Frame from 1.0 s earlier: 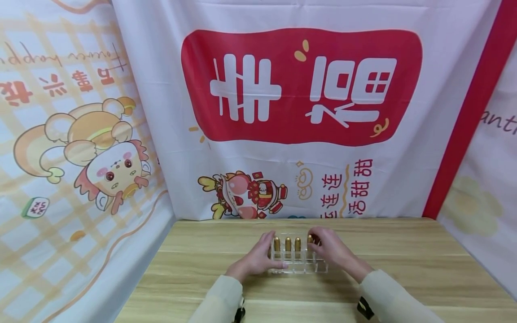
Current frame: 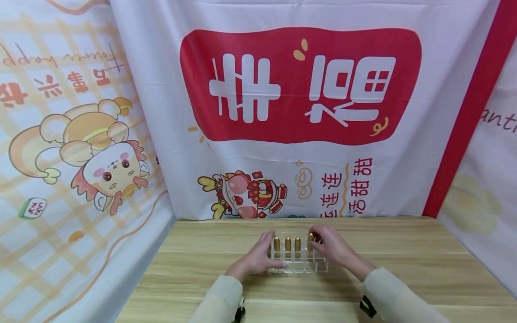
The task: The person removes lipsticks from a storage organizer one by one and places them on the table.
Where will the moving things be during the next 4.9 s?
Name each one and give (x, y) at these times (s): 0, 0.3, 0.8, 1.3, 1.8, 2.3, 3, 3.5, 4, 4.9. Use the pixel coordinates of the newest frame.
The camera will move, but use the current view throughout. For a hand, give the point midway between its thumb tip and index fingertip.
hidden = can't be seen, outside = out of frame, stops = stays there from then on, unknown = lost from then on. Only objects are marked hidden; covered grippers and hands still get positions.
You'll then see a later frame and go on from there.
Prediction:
gold lipstick: (310, 240) (311, 240) (311, 240) (310, 239) (311, 238) (312, 238) (314, 237) (316, 236) (317, 235) (319, 232)
right hand: (304, 241) (304, 241) (304, 240) (304, 240) (304, 239) (305, 239) (308, 237) (310, 236) (311, 235) (312, 233)

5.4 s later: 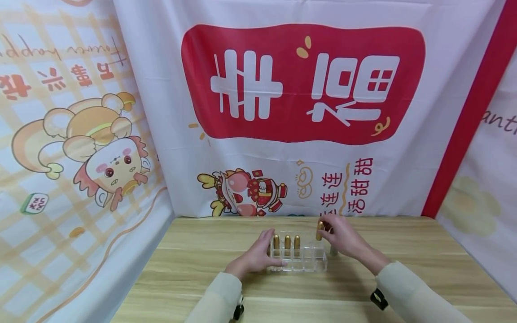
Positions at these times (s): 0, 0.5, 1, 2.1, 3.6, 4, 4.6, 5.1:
gold lipstick: (320, 231) (322, 228) (323, 226) (326, 224) (332, 221) (333, 221) (340, 221) (342, 220)
right hand: (313, 232) (315, 227) (316, 226) (319, 224) (326, 221) (327, 220) (333, 221) (336, 220)

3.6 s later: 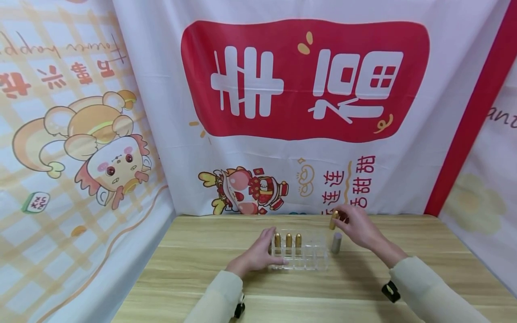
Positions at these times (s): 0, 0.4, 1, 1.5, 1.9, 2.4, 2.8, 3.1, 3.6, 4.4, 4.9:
gold lipstick: (334, 220) (335, 220) (342, 219) (344, 219) (347, 221) (350, 222) (351, 224) (352, 225) (352, 227) (353, 229) (354, 232)
right hand: (327, 220) (328, 219) (335, 219) (337, 218) (340, 220) (343, 220) (344, 221) (345, 224) (345, 226) (347, 229) (347, 231)

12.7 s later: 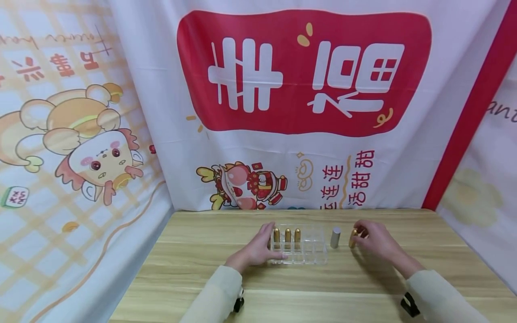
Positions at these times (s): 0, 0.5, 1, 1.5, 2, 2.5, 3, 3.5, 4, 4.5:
right hand: (347, 234) (349, 230) (348, 230) (347, 227) (344, 226) (338, 226) (332, 226) (329, 225) (324, 225) (319, 224)

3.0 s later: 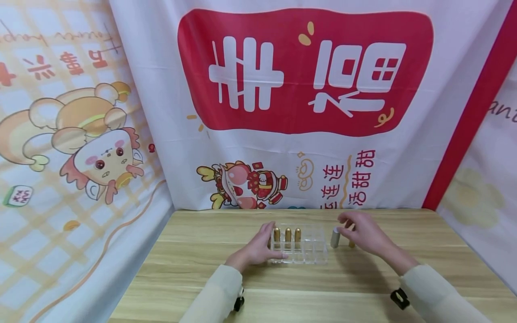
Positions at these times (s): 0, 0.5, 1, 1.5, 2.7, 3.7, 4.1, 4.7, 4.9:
right hand: (333, 225) (329, 224) (324, 224) (320, 224) (313, 226) (307, 228) (304, 229) (301, 231) (299, 231)

